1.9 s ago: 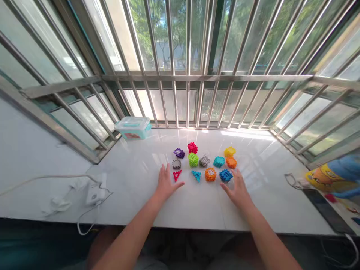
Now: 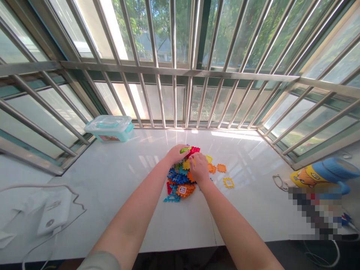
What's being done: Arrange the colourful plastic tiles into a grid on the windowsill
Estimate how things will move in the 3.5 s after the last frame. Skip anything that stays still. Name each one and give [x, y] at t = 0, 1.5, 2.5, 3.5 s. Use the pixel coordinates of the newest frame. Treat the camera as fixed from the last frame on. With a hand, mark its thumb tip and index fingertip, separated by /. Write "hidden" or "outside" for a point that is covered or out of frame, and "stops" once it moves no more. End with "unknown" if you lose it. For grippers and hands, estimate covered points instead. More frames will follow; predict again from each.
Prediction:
pile of colourful plastic tiles: [186, 173] [187, 172] [163, 164] [154, 165]
left hand: [190, 151]/[190, 148] [213, 208]/[211, 187] [155, 176]/[141, 165] [145, 164]/[134, 156]
right hand: [190, 157]/[189, 156] [222, 179]/[226, 168] [168, 168]/[177, 157] [158, 158]/[164, 148]

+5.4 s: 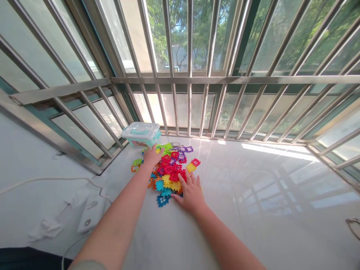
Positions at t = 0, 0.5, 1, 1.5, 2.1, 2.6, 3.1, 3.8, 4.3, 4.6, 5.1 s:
pile of colourful plastic tiles: [168, 170] [166, 169] [161, 170] [161, 173] [154, 169] [152, 168] [153, 171] stops
purple square frame tile: hidden hidden [190, 160] [190, 160] [188, 161] [187, 162] [223, 179] [225, 184] [226, 181] [229, 179] [239, 178]
left hand: [164, 149]/[156, 145] [186, 150]/[183, 148] unknown
right hand: [172, 196]/[178, 174] [170, 189]/[179, 168] [173, 186]/[182, 167] [181, 179]/[182, 164] [184, 161]/[188, 155] [187, 165]/[188, 163] [224, 185]/[224, 179] [222, 194]/[220, 189] [225, 191]/[222, 182] [226, 191]/[225, 181] [229, 188]/[235, 178]

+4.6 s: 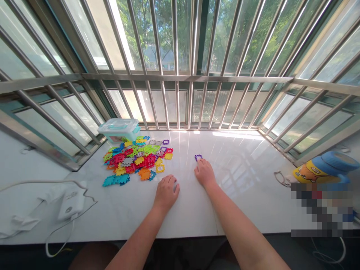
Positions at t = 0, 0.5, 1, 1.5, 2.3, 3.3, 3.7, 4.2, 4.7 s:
purple square frame tile: [199, 157] [207, 155] stops
yellow square tile: [168, 156] [168, 156] [168, 156] [168, 156] [178, 157] [179, 156] [180, 156] [181, 155] [182, 153]
left hand: [176, 184]/[177, 182] [176, 184]/[177, 181] [176, 180]/[177, 175] [178, 166]/[174, 159] [175, 160]/[176, 151] [173, 157]/[170, 152] [175, 156]/[173, 153] [176, 156]/[175, 152] [185, 162]/[184, 154]
right hand: [198, 167]/[197, 160] [200, 165]/[205, 157] [200, 165]/[203, 158] [199, 165]/[201, 158] [186, 171]/[180, 164] [183, 169]/[181, 161] [184, 169]/[181, 162] [184, 167]/[183, 161] [197, 161]/[203, 154]

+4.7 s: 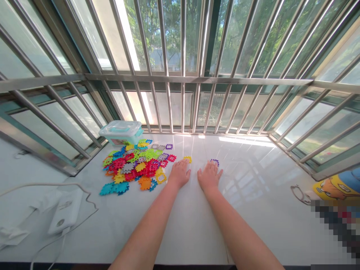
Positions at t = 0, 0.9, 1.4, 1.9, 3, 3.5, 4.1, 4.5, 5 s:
yellow square tile: [187, 160] [190, 161] [196, 160] [201, 161] [203, 162] stops
left hand: [190, 170]/[189, 161] [192, 171]/[191, 164] [195, 173]/[196, 163] [193, 171]/[192, 163] [192, 170]/[191, 163] [192, 170]/[191, 163] [192, 170]/[192, 163] [192, 170]/[191, 163] [184, 165]/[179, 157]
right hand: [203, 170]/[210, 162] [208, 171]/[212, 163] [198, 173]/[198, 163] [198, 171]/[200, 165] [209, 166]/[214, 161] [206, 166]/[208, 160] [209, 165]/[212, 161] [209, 165]/[214, 162] [204, 166]/[204, 163]

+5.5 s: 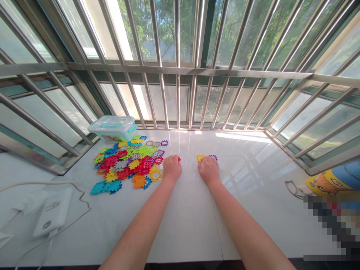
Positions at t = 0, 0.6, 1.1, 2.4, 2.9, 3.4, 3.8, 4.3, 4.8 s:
red square tile: [177, 159] [174, 157] [181, 156] [187, 157] stops
grey square frame tile: hidden hidden hidden [157, 155] [157, 155] [157, 155] [158, 154] [162, 154] [174, 153]
left hand: [178, 162]/[179, 158] [173, 158]/[173, 154] [183, 163]/[184, 162] [186, 166]/[186, 159] [182, 162]/[179, 157] [178, 161]/[170, 155] [177, 161]/[169, 156] [177, 160]/[169, 155] [177, 161]/[172, 153]
right hand: [200, 163]/[201, 161] [200, 163]/[201, 162] [201, 163]/[201, 162] [205, 162]/[209, 157] [205, 162]/[208, 157] stops

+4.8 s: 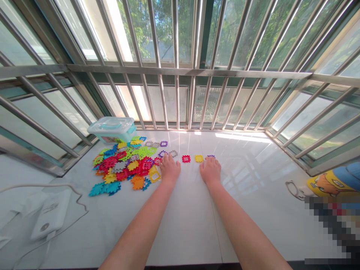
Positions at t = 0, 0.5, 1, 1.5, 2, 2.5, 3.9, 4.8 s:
purple square frame tile: [211, 158] [211, 158] [211, 158] [211, 158] [217, 158] stops
yellow square tile: [199, 159] [199, 159] [199, 159] [199, 159] [199, 159] [200, 158] [206, 158] [207, 158]
red square tile: [186, 159] [186, 159] [186, 159] [186, 159] [186, 159] [186, 159] [186, 159] [194, 158]
left hand: [177, 162]/[171, 154] [177, 161]/[170, 153] [177, 162]/[178, 161] [176, 162]/[179, 159] [178, 161]/[179, 162] [179, 162]/[179, 160] [179, 162]/[179, 161] [184, 164]/[184, 162]
right hand: [204, 163]/[205, 160] [204, 163]/[205, 159] [204, 163]/[205, 160] [204, 163]/[206, 160] [205, 164]/[211, 158] [199, 164]/[197, 161] [201, 163]/[202, 159] [194, 166]/[193, 160]

